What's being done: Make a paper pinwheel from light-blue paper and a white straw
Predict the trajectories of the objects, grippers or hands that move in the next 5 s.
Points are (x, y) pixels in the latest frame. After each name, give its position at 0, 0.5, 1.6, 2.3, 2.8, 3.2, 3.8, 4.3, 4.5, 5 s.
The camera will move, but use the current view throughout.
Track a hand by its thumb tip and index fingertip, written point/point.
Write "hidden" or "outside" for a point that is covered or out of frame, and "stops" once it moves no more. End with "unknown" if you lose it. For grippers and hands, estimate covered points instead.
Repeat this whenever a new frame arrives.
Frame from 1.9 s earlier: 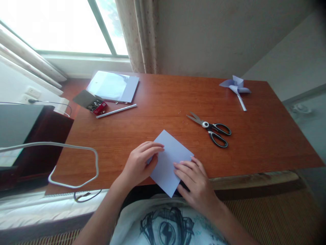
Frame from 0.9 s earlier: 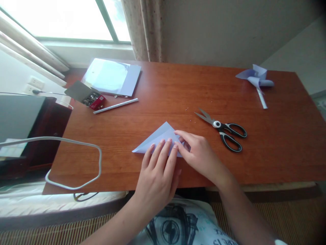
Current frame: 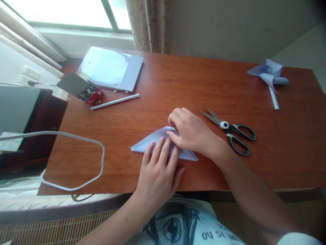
light-blue square paper sheet: (163, 142) (171, 145) (177, 144) (177, 144) (179, 147) stops
left hand: (181, 166)/(178, 146) (170, 146)/(168, 129) (174, 130)/(170, 139) (176, 133)/(174, 137) stops
right hand: (170, 130)/(170, 128) (178, 133)/(174, 132) (181, 130)/(180, 136) (181, 130)/(181, 132) stops

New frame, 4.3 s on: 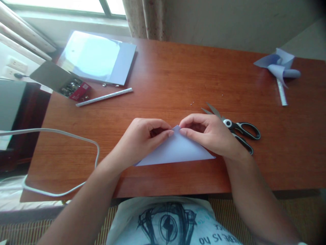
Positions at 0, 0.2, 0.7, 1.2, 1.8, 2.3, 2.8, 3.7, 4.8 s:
light-blue square paper sheet: (176, 148) (176, 148) (176, 149) (180, 138) (174, 139) (173, 138) (173, 137) (174, 137) (174, 141)
left hand: (173, 133)/(173, 137) (173, 133)/(173, 137) (172, 134)/(172, 138) (185, 153)/(185, 139) (189, 167)/(185, 142) (199, 180)/(185, 144) (202, 192)/(185, 145) (201, 190)/(185, 145) (156, 199)/(148, 155)
right hand: (179, 131)/(179, 131) (179, 131)/(178, 131) (179, 131)/(177, 133) (178, 123)/(176, 126) (179, 121)/(176, 125) (178, 121)/(176, 125) (180, 121)/(176, 118) (215, 169)/(204, 152) (200, 171)/(188, 154)

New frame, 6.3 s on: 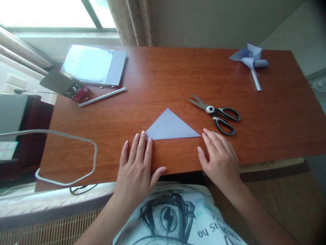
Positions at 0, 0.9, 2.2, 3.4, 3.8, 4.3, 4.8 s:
light-blue square paper sheet: (169, 127) (170, 127) (161, 133) (166, 129) (166, 133) (167, 148) (168, 150)
left hand: (164, 166)/(153, 139) (163, 166)/(153, 139) (150, 149)/(153, 140) (156, 141)/(164, 129) (162, 147)/(166, 131) (157, 159)/(166, 148) (158, 159)/(167, 148)
right hand: (200, 148)/(202, 134) (189, 133)/(189, 130) (176, 153)/(173, 156) (176, 136)/(167, 130) (175, 146)/(167, 132) (175, 179)/(169, 153) (183, 163)/(172, 154)

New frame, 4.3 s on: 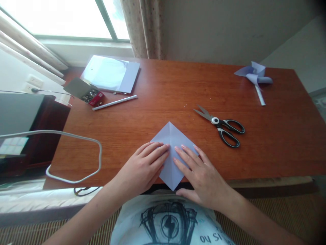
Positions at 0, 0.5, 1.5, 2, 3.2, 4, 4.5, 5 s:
light-blue square paper sheet: (171, 155) (173, 157) (171, 136) stops
left hand: (162, 166)/(170, 155) (162, 165)/(171, 155) (187, 163)/(183, 138) (187, 161)/(181, 137) stops
right hand: (177, 188)/(172, 160) (186, 172)/(176, 162) (186, 133)/(183, 127) (175, 122)/(170, 118) (172, 124)/(170, 122) (171, 124)/(170, 122) (171, 124)/(170, 122) (187, 112)/(177, 110)

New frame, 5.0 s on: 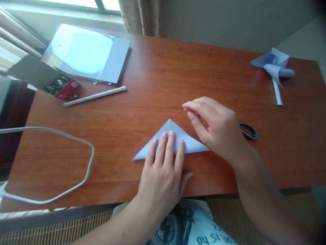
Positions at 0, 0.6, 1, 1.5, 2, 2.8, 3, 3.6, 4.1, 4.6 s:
light-blue square paper sheet: (171, 140) (171, 139) (170, 140) (170, 140) (170, 141) (170, 144) (169, 142) (170, 140) (174, 144) (188, 137)
left hand: (190, 171)/(183, 140) (193, 176)/(179, 141) (195, 182)/(178, 141) (195, 181)/(178, 140) (192, 195)/(185, 146) (144, 207)/(138, 163) (144, 203)/(135, 161) (185, 187)/(175, 150) (172, 174)/(174, 150) (159, 171)/(170, 169)
right hand: (192, 114)/(179, 110) (189, 166)/(178, 150) (203, 171)/(193, 153) (213, 164)/(200, 147) (196, 171)/(186, 152) (199, 168)/(185, 152) (198, 167)/(185, 153) (192, 150)/(186, 141) (193, 154)/(193, 141) (216, 148)/(213, 138)

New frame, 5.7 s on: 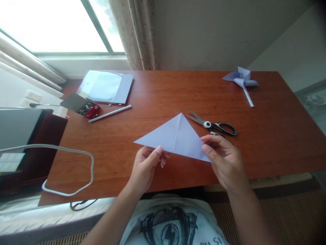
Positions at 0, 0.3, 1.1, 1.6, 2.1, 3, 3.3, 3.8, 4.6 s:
light-blue square paper sheet: (178, 139) (174, 139) (170, 141) (175, 149) (176, 153) (178, 157) (179, 157) (180, 162) (180, 157)
black-and-white handled scissors: (212, 127) (212, 127) (212, 127) (212, 127) (212, 127) (212, 127) (212, 127) (212, 128) (234, 139)
left hand: (164, 147)/(167, 157) (164, 148)/(166, 158) (168, 152)/(163, 132) (178, 162)/(179, 139) (176, 159)/(180, 148) (179, 152)/(179, 154) (180, 151)/(180, 155) (179, 150)/(176, 157) (179, 150)/(178, 153)
right hand: (203, 146)/(202, 140) (205, 143)/(201, 137) (185, 153)/(179, 152) (181, 156)/(177, 156) (182, 154)/(181, 155) (186, 154)/(187, 159) (185, 156)/(186, 159) (221, 137)/(218, 128) (224, 153)/(226, 143)

